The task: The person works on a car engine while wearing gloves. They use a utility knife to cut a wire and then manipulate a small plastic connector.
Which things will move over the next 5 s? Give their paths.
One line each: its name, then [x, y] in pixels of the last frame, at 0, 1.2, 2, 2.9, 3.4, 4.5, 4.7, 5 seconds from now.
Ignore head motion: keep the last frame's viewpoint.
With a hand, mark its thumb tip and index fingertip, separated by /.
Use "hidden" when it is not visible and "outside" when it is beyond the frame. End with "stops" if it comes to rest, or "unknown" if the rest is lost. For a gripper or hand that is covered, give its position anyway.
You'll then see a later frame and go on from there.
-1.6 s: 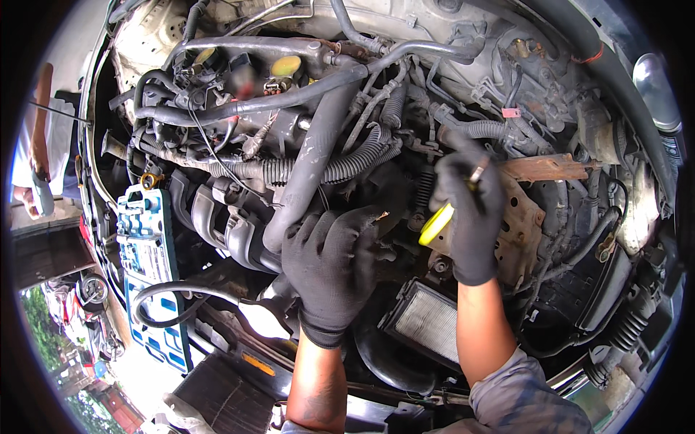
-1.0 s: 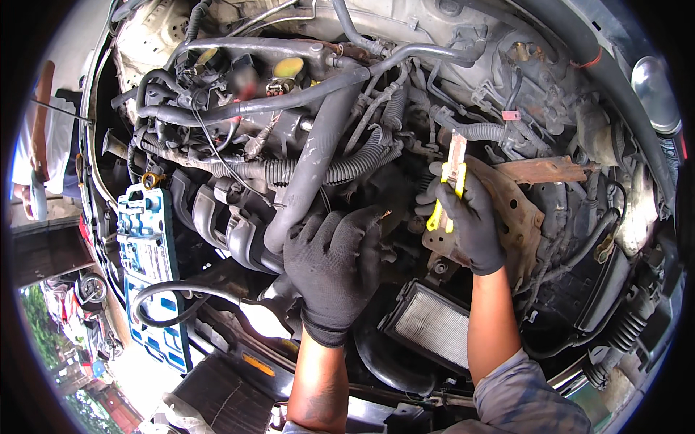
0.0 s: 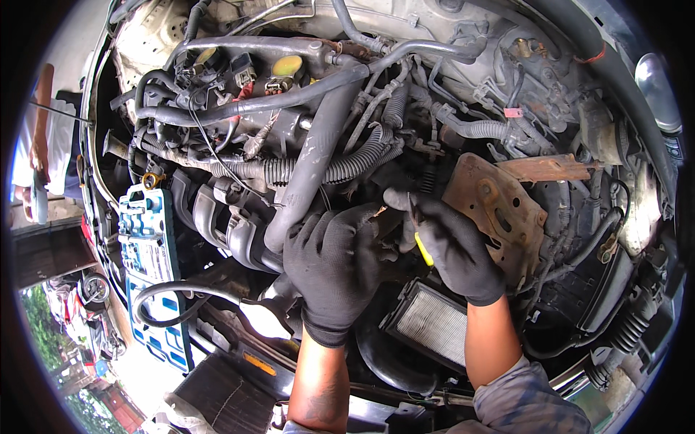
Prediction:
yellow utility knife: [420, 241] [413, 248] [443, 296] [398, 292] [480, 210] [482, 248] stops
thin wire with stripped copper ends: [378, 214] [382, 225] [392, 215] [392, 221] [386, 209] [392, 223] stops
left hand: [365, 229]/[367, 213] [367, 251]/[372, 219] [373, 241]/[376, 215] [376, 248]/[378, 218] [368, 233]/[372, 200] [368, 242]/[371, 217] stops
right hand: [421, 227]/[402, 190] [392, 236]/[389, 199] [451, 246]/[448, 195] [393, 240]/[389, 210] [470, 211]/[479, 179] [412, 213]/[386, 186] stops

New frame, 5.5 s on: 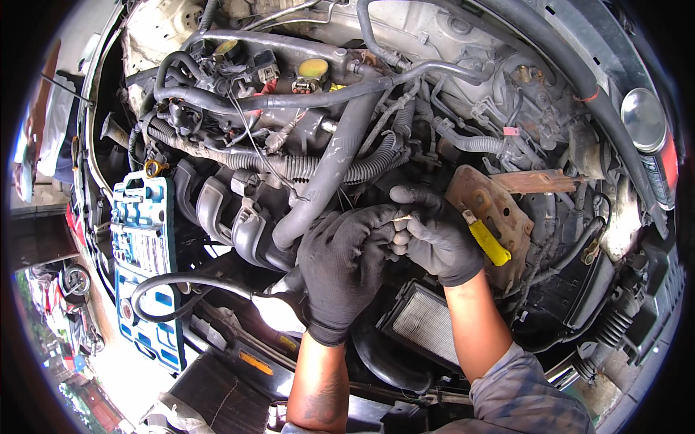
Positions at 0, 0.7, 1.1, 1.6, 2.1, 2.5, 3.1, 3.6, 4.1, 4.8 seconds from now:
thin wire with stripped copper ends: [401, 219] [391, 214] [391, 214] [386, 214] [392, 208] [391, 208] [393, 228] [376, 227] [386, 230] [363, 221]
left hand: [373, 240]/[384, 215] [366, 240]/[373, 215] [365, 239]/[373, 214] [367, 241]/[374, 217] [367, 240]/[373, 217] [365, 240]/[374, 217] [390, 239]/[390, 220] [370, 229]/[371, 223] [378, 235]/[382, 226] [356, 224]/[357, 224]
right hand: [418, 223]/[396, 188] [398, 225]/[393, 167] [399, 219]/[395, 170] [393, 219]/[401, 169] [414, 209]/[420, 168] [409, 208]/[420, 156] [406, 228]/[402, 175] [403, 218]/[402, 179] [394, 232]/[392, 180] [385, 226]/[378, 204]

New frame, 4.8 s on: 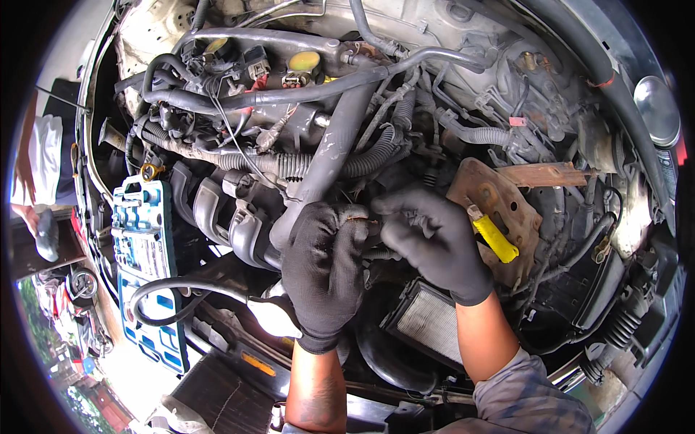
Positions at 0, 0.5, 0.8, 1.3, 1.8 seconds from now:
thin wire with stripped copper ends: [363, 220] [362, 225] [350, 216] [375, 206] [395, 207]
left hand: [355, 223]/[356, 224] [357, 226]/[354, 228] [336, 220]/[343, 213] [354, 239]/[344, 195] [393, 237]/[380, 190]
right hand: [386, 225]/[378, 202] [374, 236]/[377, 236] [403, 241]/[411, 254] [453, 285]/[457, 268] [418, 234]/[421, 187]

